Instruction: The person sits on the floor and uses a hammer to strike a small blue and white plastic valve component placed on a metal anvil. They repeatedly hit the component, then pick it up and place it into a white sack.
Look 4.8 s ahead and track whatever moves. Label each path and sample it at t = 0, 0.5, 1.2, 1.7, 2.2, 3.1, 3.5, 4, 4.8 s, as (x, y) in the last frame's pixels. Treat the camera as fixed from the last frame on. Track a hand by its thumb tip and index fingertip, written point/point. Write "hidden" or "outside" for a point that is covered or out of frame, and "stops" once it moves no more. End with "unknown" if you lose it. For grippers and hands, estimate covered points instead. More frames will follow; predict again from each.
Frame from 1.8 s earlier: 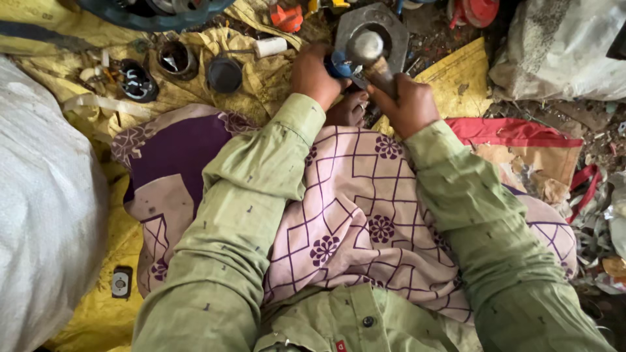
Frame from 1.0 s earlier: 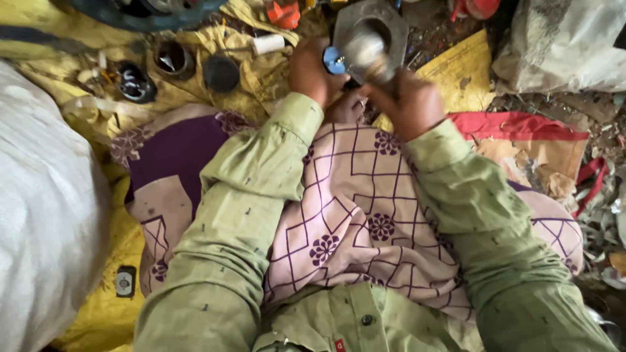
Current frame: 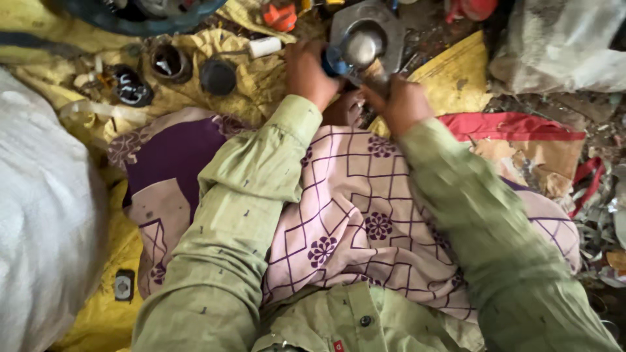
hammer with wooden handle: (362, 50) (441, 45) (422, 29) (387, 27) (408, 45) (366, 43) (381, 44) (426, 18) (404, 42)
left hand: (342, 72)/(327, 52) (338, 73)/(326, 57) (331, 73)/(322, 58) (343, 80)/(325, 58) (340, 82)/(323, 49) (338, 81)/(322, 63) (339, 83)/(319, 69) (340, 80)/(316, 41) (343, 83)/(326, 55)
right hand: (366, 85)/(383, 82) (402, 82)/(415, 82) (400, 70)/(408, 76) (382, 68)/(403, 73) (387, 87)/(399, 86) (370, 83)/(394, 93) (372, 81)/(382, 91) (407, 61)/(420, 63) (387, 82)/(396, 95)

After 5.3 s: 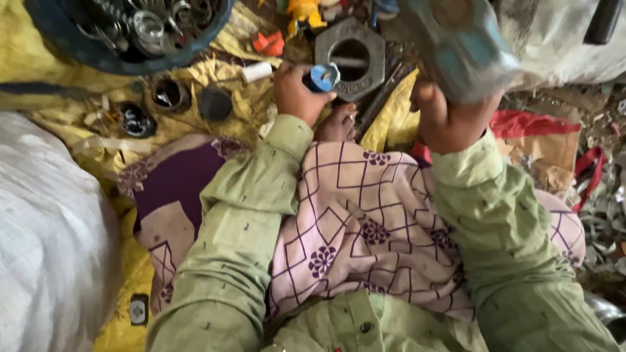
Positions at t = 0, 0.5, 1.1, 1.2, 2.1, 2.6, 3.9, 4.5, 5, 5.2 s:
hammer with wooden handle: (458, 47) (383, 34) (344, 68) (344, 63) (459, 18) (369, 49) (408, 39) (405, 38) (362, 55) (409, 69)
left hand: (333, 96)/(314, 74) (332, 99)/(311, 79) (334, 91)/(316, 62) (331, 92)/(315, 65) (335, 93)/(312, 65) (330, 100)/(307, 71) (330, 100)/(315, 81) (331, 102)/(314, 84) (331, 103)/(321, 82) (326, 99)/(319, 77)
right hand: (428, 90)/(424, 68) (382, 72)/(396, 83) (352, 96)/(374, 103) (349, 93)/(373, 100) (432, 61)/(423, 83) (373, 79)/(388, 97) (407, 79)/(410, 93) (397, 82)/(397, 94) (375, 86)/(399, 92) (429, 102)/(470, 106)

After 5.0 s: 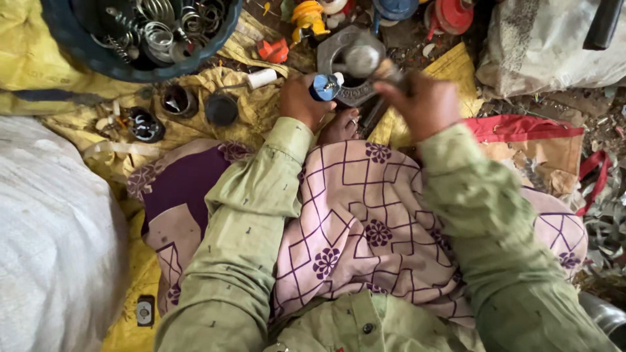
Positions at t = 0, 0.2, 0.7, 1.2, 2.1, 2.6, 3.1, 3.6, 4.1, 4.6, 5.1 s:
hammer with wooden handle: (364, 61) (411, 73) (415, 125) stops
round blue valve body: (325, 87) (321, 89) (342, 97) (334, 94) (344, 97) (311, 84) hidden hidden hidden hidden hidden
brass valve pin with white cap: (337, 79) (337, 84) (368, 96) (372, 97) (378, 95) (388, 88) (395, 81) (366, 104) (295, 71) (277, 72) (273, 80)
left hand: (335, 107)/(325, 87) (329, 104)/(323, 82) (354, 115)/(350, 80) (347, 118)/(348, 77) (365, 115)/(367, 83) (319, 81)/(319, 60) outside (337, 106)/(351, 109) (279, 85)/(283, 79) (265, 74)/(264, 61) (282, 81)/(276, 72)
right hand: (377, 91)/(401, 96) (431, 105)/(472, 109) (382, 89)/(376, 92) (384, 95)/(379, 88) (383, 105)/(385, 81) (396, 91)/(398, 74) (408, 93)/(411, 71) (372, 114)/(372, 90) (392, 87)/(399, 66) (407, 79)/(416, 63) (402, 83)/(408, 71)

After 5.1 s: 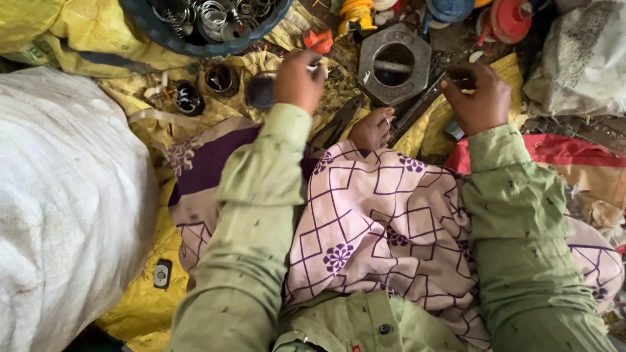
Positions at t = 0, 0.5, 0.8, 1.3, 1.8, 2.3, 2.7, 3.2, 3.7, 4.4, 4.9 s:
brass valve pin with white cap: (314, 67) (252, 86) (211, 98) (136, 121) stops
small blue plastic fragments: hidden hidden hidden hidden hidden hidden hidden (333, 93) (344, 103) (346, 94) (348, 89)
left hand: (322, 69)/(317, 60) (318, 57)/(318, 46) (167, 68)/(162, 69) (345, 93)/(341, 90) (346, 71)/(347, 71) (346, 71)/(357, 78) (343, 74)/(352, 78) (333, 67)/(351, 74) (344, 71)/(356, 75) (331, 60)/(338, 61) (326, 58)/(347, 66)
right hand: (446, 85)/(454, 72) (451, 88)/(460, 80) (440, 95)/(446, 84) (462, 84)/(473, 76) (447, 92)/(458, 85) (435, 73)/(434, 63) (436, 84)/(443, 70) (431, 66)/(443, 53) (435, 70)/(437, 57) (438, 67)/(444, 56) (392, 70)/(393, 51)

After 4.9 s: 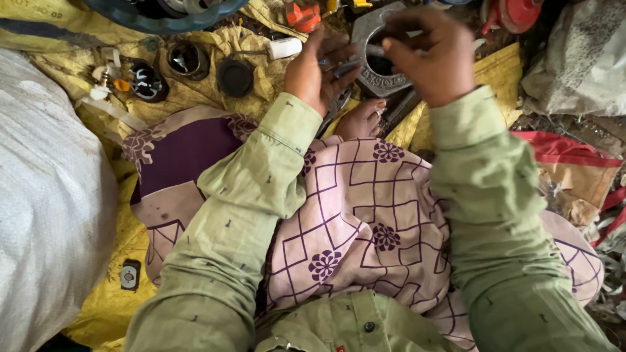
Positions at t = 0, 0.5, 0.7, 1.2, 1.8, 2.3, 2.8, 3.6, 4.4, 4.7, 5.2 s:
small blue plastic fragments: (342, 67) (271, 32) (254, 33) hidden hidden hidden hidden hidden hidden hidden hidden
left hand: (320, 31)/(343, 42) outside/(278, 9) outside (292, 3)/(295, 18) (327, 48)/(321, 47) (334, 67)/(329, 60) (327, 69)/(327, 64) (312, 59)/(311, 57) (329, 89)/(325, 80) (325, 69)/(322, 68) (323, 81)/(316, 74)
right hand: (393, 49)/(395, 27) (368, 64)/(381, 57) (400, 38)/(409, 38) (383, 49)/(393, 44) (462, 63)/(474, 70) (459, 70)/(470, 71) (449, 75)/(460, 80) (451, 74)/(461, 73) stops

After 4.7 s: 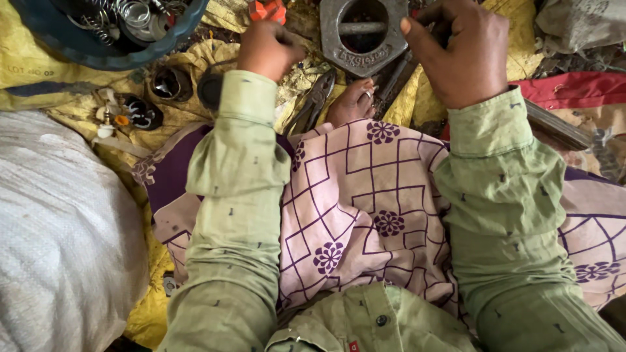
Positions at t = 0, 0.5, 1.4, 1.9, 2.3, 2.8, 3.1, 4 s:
small blue plastic fragments: hidden hidden hidden (279, 1) (283, 1) (286, 6) (296, 8) (334, 50)
left hand: (296, 46)/(294, 45) (300, 59)/(291, 53) (311, 55)/(312, 46) (269, 5)/outside outside outside outside (345, 29)/outside

